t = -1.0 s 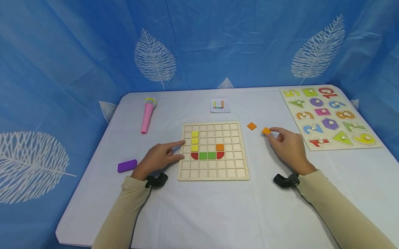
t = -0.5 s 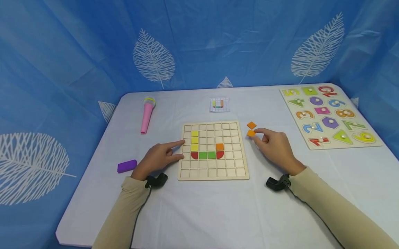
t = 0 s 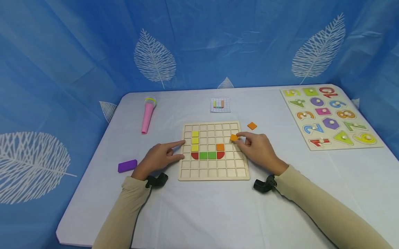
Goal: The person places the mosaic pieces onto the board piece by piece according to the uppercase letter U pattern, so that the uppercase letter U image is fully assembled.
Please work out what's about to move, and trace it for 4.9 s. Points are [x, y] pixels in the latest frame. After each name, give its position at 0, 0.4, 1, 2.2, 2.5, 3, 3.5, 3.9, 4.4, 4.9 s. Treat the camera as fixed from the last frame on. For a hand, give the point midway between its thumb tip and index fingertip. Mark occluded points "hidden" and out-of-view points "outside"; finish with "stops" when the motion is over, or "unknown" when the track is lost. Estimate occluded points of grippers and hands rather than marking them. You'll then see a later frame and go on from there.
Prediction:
orange square mosaic tile: [234, 138] [227, 140] [221, 140] stops
right hand: [238, 139] [230, 141] [224, 140] [223, 139] [225, 137] [239, 129] [253, 124] [255, 126] stops

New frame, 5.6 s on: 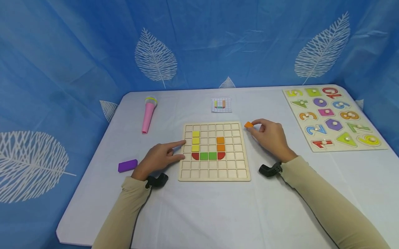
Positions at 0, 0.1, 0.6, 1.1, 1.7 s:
orange square mosaic tile: [249, 125] [247, 125] [234, 126] [222, 132] [220, 134]
right hand: [252, 126] [250, 126] [238, 128] [224, 133] [222, 134]

